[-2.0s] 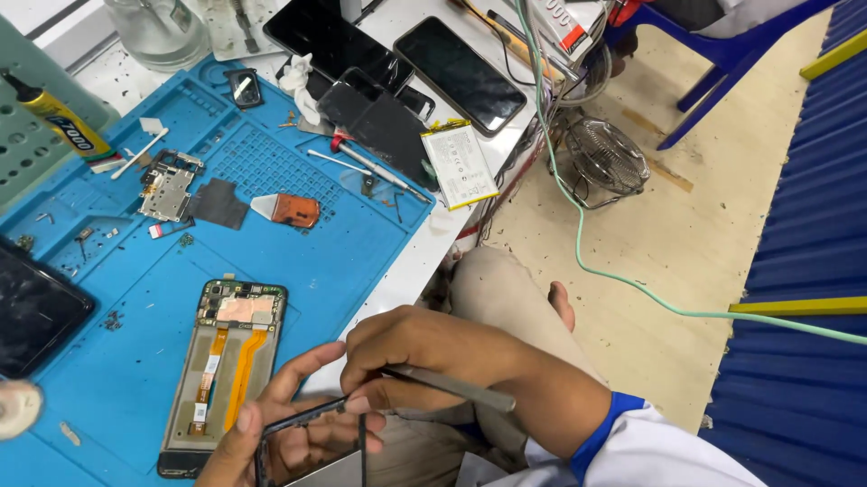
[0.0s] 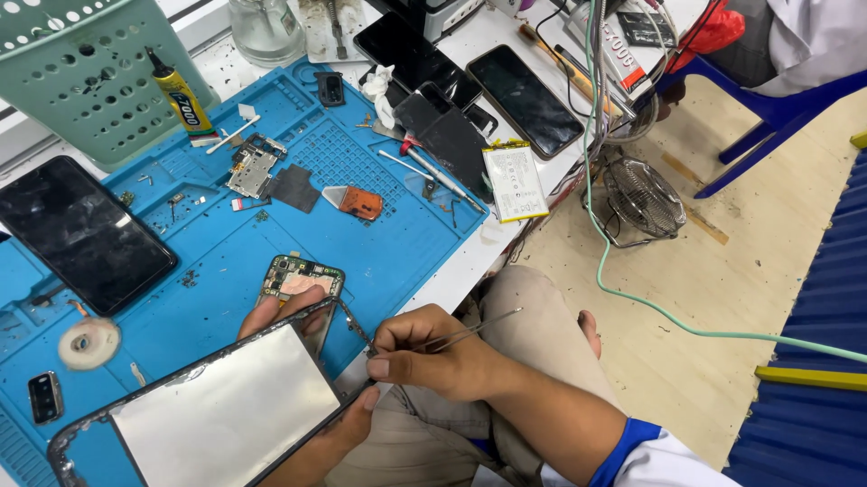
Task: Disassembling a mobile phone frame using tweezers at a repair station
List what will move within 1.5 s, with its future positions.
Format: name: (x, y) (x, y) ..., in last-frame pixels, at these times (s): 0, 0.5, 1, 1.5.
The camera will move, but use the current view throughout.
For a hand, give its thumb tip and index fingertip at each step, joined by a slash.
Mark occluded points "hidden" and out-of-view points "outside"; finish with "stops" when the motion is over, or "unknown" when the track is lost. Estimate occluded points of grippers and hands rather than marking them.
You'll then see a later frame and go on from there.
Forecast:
black phone frame with silver panel: (217, 409) (224, 407) (232, 409) (234, 421)
right hand: (371, 365)/(395, 376) (378, 361)/(406, 372) (390, 370)/(412, 375) (383, 372)/(407, 380)

